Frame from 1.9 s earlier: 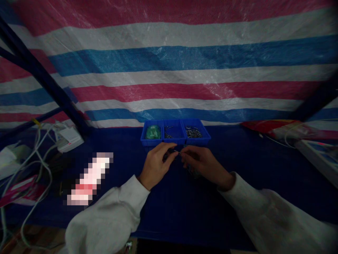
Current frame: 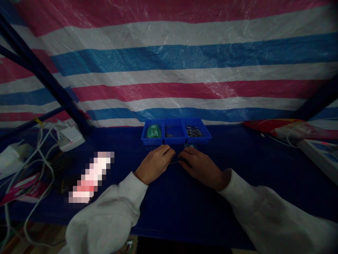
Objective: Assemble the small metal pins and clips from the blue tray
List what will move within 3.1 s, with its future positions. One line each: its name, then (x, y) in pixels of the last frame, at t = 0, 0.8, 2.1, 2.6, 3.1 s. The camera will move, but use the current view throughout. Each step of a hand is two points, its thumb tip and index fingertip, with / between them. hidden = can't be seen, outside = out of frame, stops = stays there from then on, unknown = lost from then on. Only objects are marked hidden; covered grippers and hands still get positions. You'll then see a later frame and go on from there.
right hand: (181, 162)/(179, 160) (180, 164)/(178, 162) (181, 165)/(179, 164) (176, 213)/(173, 213) (168, 226)/(169, 228)

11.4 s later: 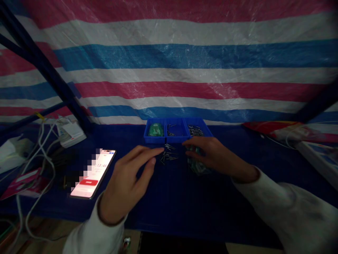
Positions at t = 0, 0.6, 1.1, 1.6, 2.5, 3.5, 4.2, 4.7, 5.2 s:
left hand: (151, 166)/(164, 154) (166, 146)/(172, 144) (166, 147)/(171, 144) (174, 159)/(173, 152) (175, 154)/(173, 154) (177, 153)/(178, 153) (175, 150)/(181, 146) (177, 152)/(181, 151) (180, 152)/(185, 149)
right hand: (188, 152)/(182, 146) (186, 158)/(182, 155) (190, 152)/(186, 151) (190, 156)/(184, 156) (183, 155)/(179, 156) (185, 153)/(182, 154) (182, 155)/(180, 158) (181, 152)/(180, 154) (182, 154)/(181, 155)

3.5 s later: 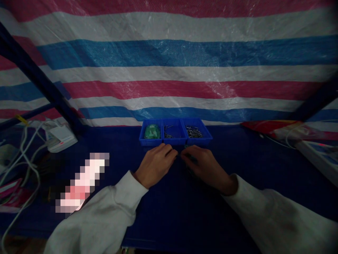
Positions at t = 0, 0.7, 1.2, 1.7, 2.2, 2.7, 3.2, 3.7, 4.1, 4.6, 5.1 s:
small metal pin: hidden (178, 156) (178, 155) (180, 155) (180, 152) (181, 146) hidden hidden hidden hidden hidden
left hand: (175, 157)/(176, 157) (173, 154)/(178, 150) (175, 157)/(179, 155) (178, 156)/(183, 154) (177, 157)/(181, 154) (175, 153)/(179, 146) (167, 147)/(173, 143) (160, 142)/(165, 139) (163, 151)/(168, 149) (161, 162)/(166, 164) (165, 161)/(167, 164)
right hand: (183, 157)/(180, 158) (181, 159)/(178, 163) (179, 157)/(179, 159) (181, 158)/(180, 160) (183, 154)/(180, 154) (188, 148)/(186, 150) (196, 136)/(194, 135) (179, 168)/(168, 165) (180, 167)/(174, 165) (180, 168)/(176, 169) (180, 168)/(176, 169)

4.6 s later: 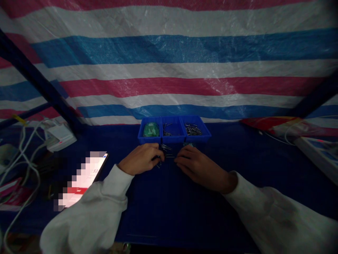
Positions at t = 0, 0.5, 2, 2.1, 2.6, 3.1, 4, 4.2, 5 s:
left hand: (159, 159)/(164, 161) (163, 159)/(166, 162) (174, 159)/(174, 158) (173, 159)/(174, 159) (174, 159)/(178, 155) (170, 153)/(177, 147) (176, 153)/(178, 152) (174, 156)/(179, 155) (175, 156)/(174, 153)
right hand: (178, 165)/(174, 166) (178, 165)/(174, 166) (179, 161)/(177, 162) (179, 161)/(177, 162) (179, 157)/(176, 156) (180, 158)/(176, 158) (177, 158)/(177, 161) (178, 156)/(179, 161) (176, 155)/(176, 158)

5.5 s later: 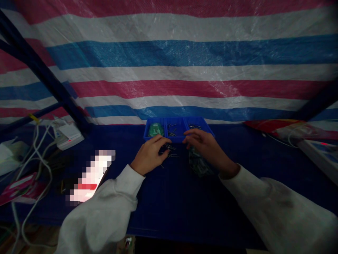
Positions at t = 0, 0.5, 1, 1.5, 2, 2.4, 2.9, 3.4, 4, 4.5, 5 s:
small metal pin: (174, 156) (174, 156) (174, 156) (177, 158) (179, 158) (179, 158) (178, 159) (179, 157) (181, 157) (180, 154) (179, 157)
left hand: (169, 150)/(172, 143) (164, 167)/(164, 160) (164, 160)/(169, 159) (171, 160)/(177, 157) (177, 160)/(180, 155) (176, 160)/(181, 158) (176, 160)/(179, 159) (177, 158)/(182, 157) (179, 158)/(184, 157) (177, 156)/(182, 153) (183, 158)/(179, 157)
right hand: (185, 137)/(183, 136) (182, 161)/(179, 162) (182, 163)/(180, 164) (183, 161)/(178, 157) (182, 162)/(179, 163) (182, 162)/(181, 164) (181, 163)/(179, 166) (181, 159)/(178, 158) (182, 158)/(180, 161) (183, 156)/(180, 157) (181, 159)/(179, 163)

